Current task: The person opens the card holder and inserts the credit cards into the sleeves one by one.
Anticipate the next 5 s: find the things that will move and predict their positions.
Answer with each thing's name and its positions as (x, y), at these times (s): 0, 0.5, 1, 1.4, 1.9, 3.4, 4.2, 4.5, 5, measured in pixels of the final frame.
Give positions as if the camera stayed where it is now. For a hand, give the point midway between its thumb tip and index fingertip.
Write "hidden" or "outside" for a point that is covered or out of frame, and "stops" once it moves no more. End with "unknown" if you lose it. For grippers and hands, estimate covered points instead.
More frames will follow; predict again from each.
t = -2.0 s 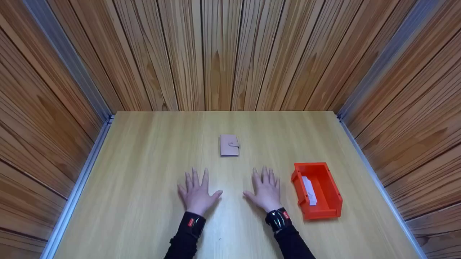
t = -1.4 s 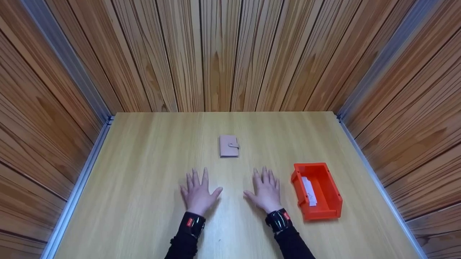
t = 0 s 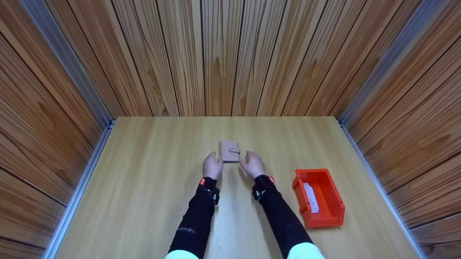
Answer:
pink card holder with snap strap: (230, 151) (230, 151) (229, 151) (229, 155) (231, 159) (233, 179) (234, 186) stops
left hand: (221, 156) (222, 155) (226, 159) (225, 162) (226, 163) (227, 184) (227, 192) stops
right hand: (248, 157) (247, 155) (242, 157) (243, 158) (242, 161) (246, 184) (247, 191) stops

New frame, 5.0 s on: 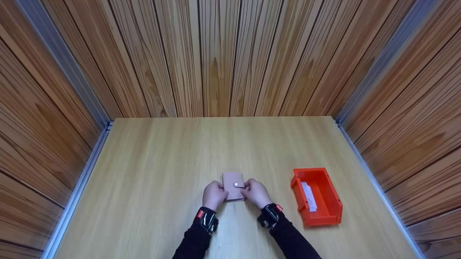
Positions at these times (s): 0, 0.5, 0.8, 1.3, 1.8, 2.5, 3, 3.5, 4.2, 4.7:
right hand: (247, 190) (246, 184) (242, 185) (241, 186) (242, 186) (242, 185) (243, 185) (246, 179) (255, 182) (256, 185)

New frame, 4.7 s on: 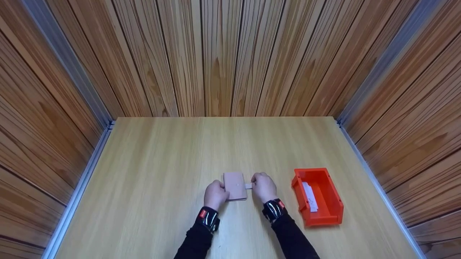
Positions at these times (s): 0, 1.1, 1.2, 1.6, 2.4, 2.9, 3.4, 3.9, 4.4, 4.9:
left hand: (228, 192) (228, 192) (229, 190) (239, 187) (244, 188) (246, 190) (246, 192) (247, 192) (246, 191) (243, 188)

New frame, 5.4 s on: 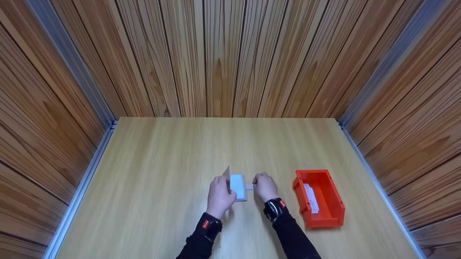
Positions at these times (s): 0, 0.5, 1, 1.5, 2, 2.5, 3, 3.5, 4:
pink card holder with snap strap: (235, 186) (233, 186) (231, 186) (229, 186) (227, 186) stops
left hand: (235, 187) (227, 185) (221, 186) (217, 188) (212, 187) (211, 190) (209, 193) stops

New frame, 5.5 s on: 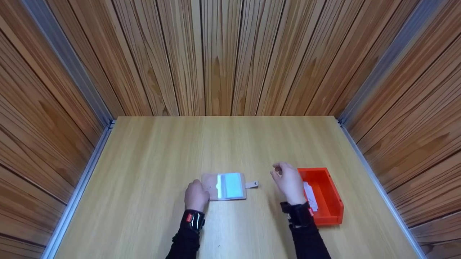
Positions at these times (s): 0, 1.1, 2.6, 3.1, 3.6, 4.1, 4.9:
right hand: (276, 170) (315, 176) (315, 196) (314, 199) (315, 199) (312, 197) (313, 195)

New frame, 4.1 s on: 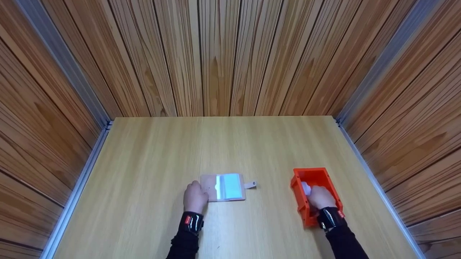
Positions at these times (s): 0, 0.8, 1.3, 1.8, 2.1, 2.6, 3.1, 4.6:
white printed credit card: (307, 191) (307, 190) (307, 190) (307, 189) (307, 189) (306, 188) (310, 188) (299, 169)
right hand: (311, 197) (312, 195) (313, 197) (312, 194) (313, 194) (313, 192) (319, 190) (310, 171)

